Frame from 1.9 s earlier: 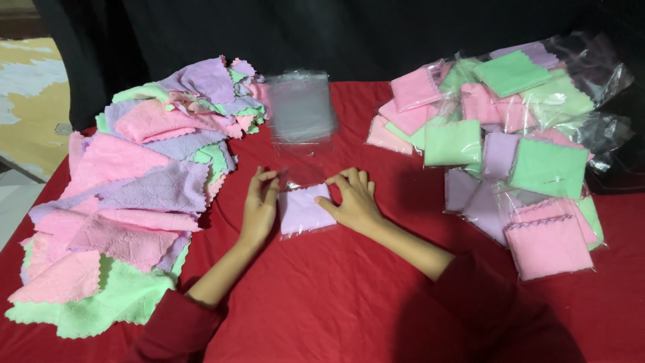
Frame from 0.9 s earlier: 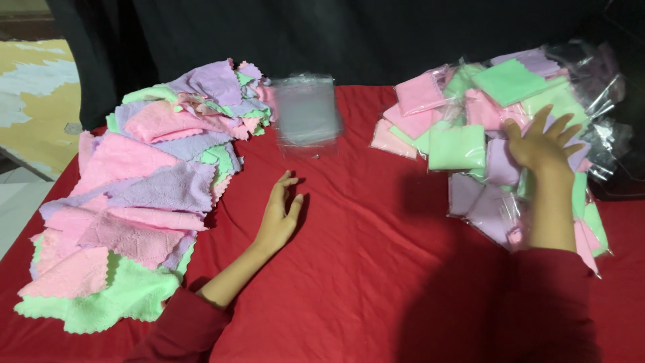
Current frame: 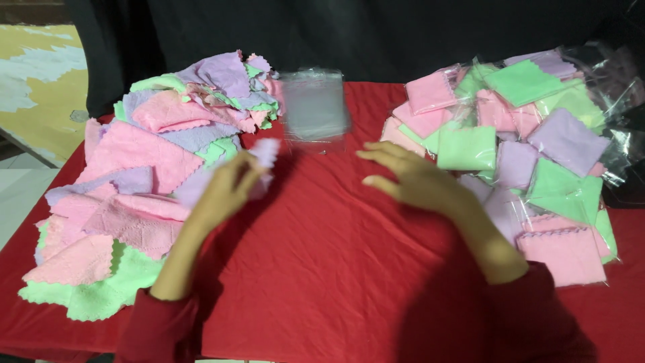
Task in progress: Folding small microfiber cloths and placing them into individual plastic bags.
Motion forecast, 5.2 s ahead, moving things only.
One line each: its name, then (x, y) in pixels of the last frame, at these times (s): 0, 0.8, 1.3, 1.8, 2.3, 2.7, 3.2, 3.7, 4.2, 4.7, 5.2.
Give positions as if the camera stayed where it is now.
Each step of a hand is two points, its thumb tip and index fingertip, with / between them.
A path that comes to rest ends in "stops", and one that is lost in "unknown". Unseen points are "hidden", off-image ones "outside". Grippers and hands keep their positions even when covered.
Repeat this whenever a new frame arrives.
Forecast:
purple and pink two-sided cloth: (230, 173) (366, 243) (322, 152) (323, 221) (322, 220) (326, 218) (325, 219) (343, 214) (345, 217) stops
left hand: (263, 171)/(260, 166) (296, 239)/(289, 218) (239, 177)/(255, 158) (296, 228)/(296, 220) (312, 215)/(296, 186) (285, 211)/(267, 185) (254, 248)/(238, 243) (330, 232)/(318, 231) (325, 214)/(322, 189) (327, 222)/(315, 192) (328, 218)/(320, 190)
right hand: (367, 182)/(360, 159) (392, 199)/(385, 196) (399, 155)/(396, 154) (351, 232)/(350, 226) (331, 221)/(336, 190) (372, 207)/(381, 179) (395, 198)/(400, 171) (329, 207)/(314, 223) (326, 240)/(335, 216) (388, 249)/(404, 240) (383, 231)/(380, 222)

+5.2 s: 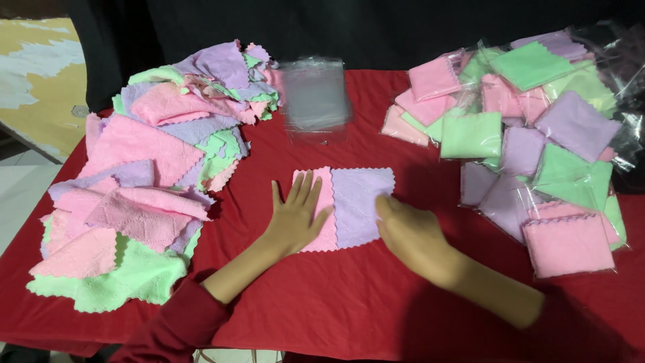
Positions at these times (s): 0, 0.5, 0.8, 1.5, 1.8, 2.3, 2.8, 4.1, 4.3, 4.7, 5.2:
purple and pink two-sided cloth: (343, 209) (320, 203) (317, 204) (317, 209) (320, 211) (319, 209) (345, 218) (344, 214) (345, 215) (348, 217) (354, 216)
left hand: (330, 208)/(321, 181) (307, 181)/(304, 181) (302, 182)/(291, 161) (313, 201)/(313, 175) (316, 202)/(312, 175) (331, 256)/(322, 235) (351, 259)/(350, 248) (341, 204)/(331, 202) (339, 201)/(327, 190) (365, 238)/(356, 192) (359, 232)/(339, 192)
right hand: (385, 221)/(383, 211) (310, 234)/(295, 232) (290, 233)/(287, 223) (318, 211)/(320, 176) (322, 247)/(326, 189) (358, 252)/(349, 206) (359, 262)/(347, 228) (343, 239)/(340, 198) (344, 243)/(342, 200) (349, 246)/(346, 203) (362, 244)/(364, 201)

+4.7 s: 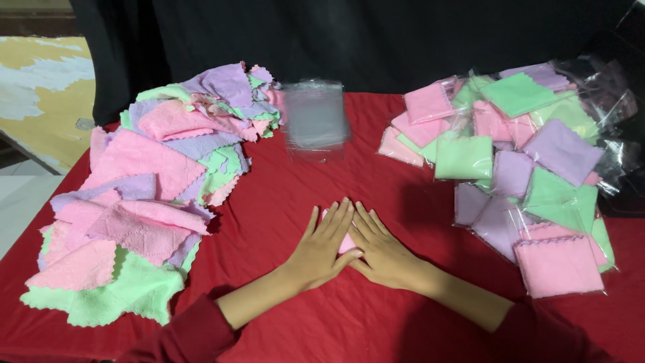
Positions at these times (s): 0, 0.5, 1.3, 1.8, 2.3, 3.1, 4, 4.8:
purple and pink two-sided cloth: (345, 233) (351, 232) (350, 229) (350, 229) (350, 229) (350, 229) (397, 156) (367, 194)
clear plastic bag: hidden hidden hidden (315, 117) (366, 176) (341, 224) (352, 242) (353, 248)
left hand: (362, 254)/(353, 208) (356, 248)/(336, 208) (318, 146)/(320, 130) (321, 150)/(322, 149) (356, 223)/(349, 207) (329, 202)/(342, 204) (351, 223)/(362, 225) (350, 221)/(360, 216)
right hand: (345, 261)/(344, 219) (358, 260)/(361, 217) (374, 237)/(371, 206) (394, 198)/(383, 194) (374, 172)/(370, 171) (367, 207)/(360, 205) (396, 168)/(417, 107) (366, 195)/(367, 159)

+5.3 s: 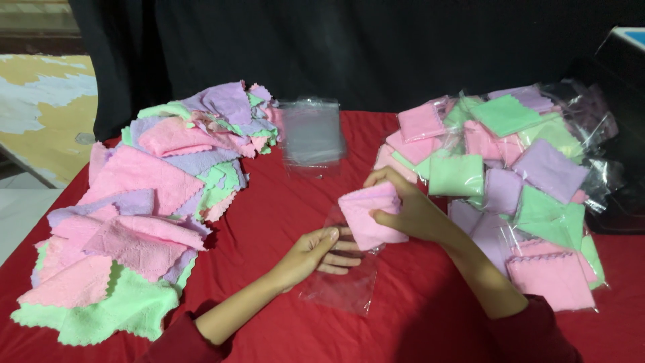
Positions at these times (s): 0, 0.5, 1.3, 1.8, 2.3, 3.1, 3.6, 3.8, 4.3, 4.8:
purple and pink two-sided cloth: (372, 216) (371, 231) (375, 250) (368, 244) (363, 241) (353, 244) (352, 251) (351, 249) (347, 255) (341, 224)
clear plastic bag: (343, 268) (340, 274) (342, 281) (344, 277) (349, 267) (350, 256) (350, 252) (350, 251) (346, 251) (340, 217)
left hand: (337, 230)/(356, 230) (339, 238)/(356, 229) (346, 251)/(362, 238) (345, 244)/(359, 235) (345, 233)/(360, 225) (337, 228)/(351, 218) (335, 226)/(349, 215) (334, 224)/(349, 213) (333, 222)/(353, 211) (326, 219)/(326, 194)
right hand: (371, 214)/(367, 182) (356, 221)/(346, 203) (359, 245)/(347, 236) (356, 237)/(347, 210) (360, 233)/(354, 200) (358, 230)/(354, 225) (365, 209)/(343, 212) (371, 206)/(344, 201) (366, 204)/(345, 217) (356, 213)/(353, 199)

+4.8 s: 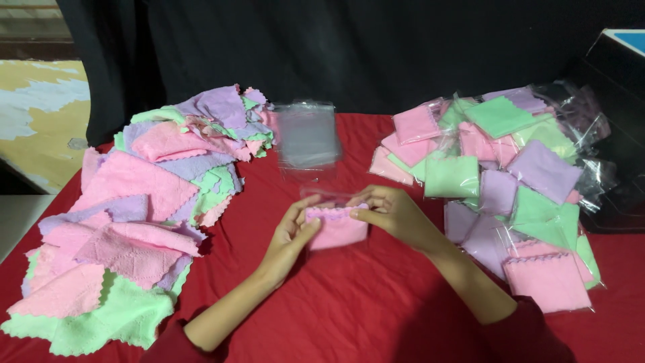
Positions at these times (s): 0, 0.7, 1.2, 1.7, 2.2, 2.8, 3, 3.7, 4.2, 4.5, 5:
purple and pink two-sided cloth: (336, 227) (333, 236) (329, 230) (333, 241) (332, 245) (341, 229) (435, 145) (566, 144) stops
clear plastic bag: (335, 220) (332, 224) (329, 216) (333, 225) (332, 231) (337, 216) (436, 138) (566, 132) stops
pink and lilac two-sided cloth: (137, 183) (137, 183) (137, 183) (137, 183) (137, 183) (137, 183) (137, 183) (137, 183) (131, 181) (156, 188) (311, 257)
left hand: (320, 222)/(321, 196) (312, 216)/(315, 215) (310, 212)/(313, 213) (296, 204)/(281, 189) (338, 258)/(328, 220) (316, 231)/(306, 210) (317, 231)/(308, 212) (305, 224)/(297, 210) (168, 191)/(165, 189) (224, 195)/(208, 185) (320, 251)/(311, 231)
right hand: (351, 215)/(347, 202) (344, 210)/(339, 200) (344, 213)/(341, 206) (350, 202)/(359, 187) (328, 241)/(331, 212) (353, 222)/(351, 190) (467, 143)/(467, 128) (449, 166)/(453, 158) (333, 244)/(332, 240) (332, 242)/(337, 240) (332, 254)/(322, 210)

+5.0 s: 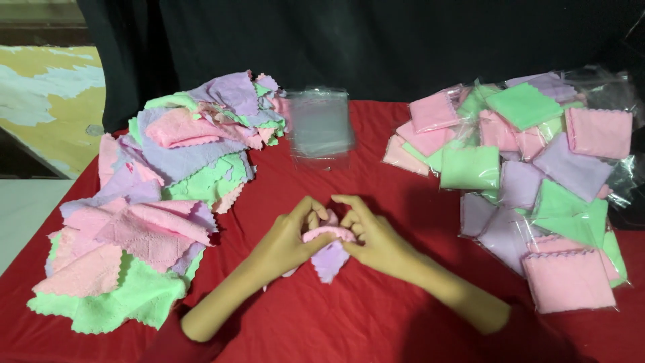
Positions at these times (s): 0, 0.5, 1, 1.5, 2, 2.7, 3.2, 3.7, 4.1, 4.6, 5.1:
pink and lilac two-sided cloth: (324, 247) (346, 250) (326, 220) (328, 234) (333, 235) (336, 242) (355, 238) (352, 237) (349, 239) (329, 227) (320, 234)
left hand: (332, 241)/(323, 220) (273, 208)/(276, 200) (260, 250)/(265, 247) (334, 232)/(329, 201) (300, 219)/(287, 194) (271, 254)/(261, 257) (326, 218)/(328, 220) (331, 240)/(324, 200) (333, 244)/(325, 203) (306, 199)/(314, 206) (301, 200)/(296, 181)
right hand: (344, 244)/(335, 199) (421, 198)/(408, 194) (388, 240)/(396, 242) (332, 240)/(335, 210) (368, 228)/(379, 200) (375, 231)/(371, 224) (333, 249)/(329, 226) (337, 260)/(328, 254) (393, 265)/(411, 266) (308, 251)/(306, 250) (315, 219)/(310, 216)

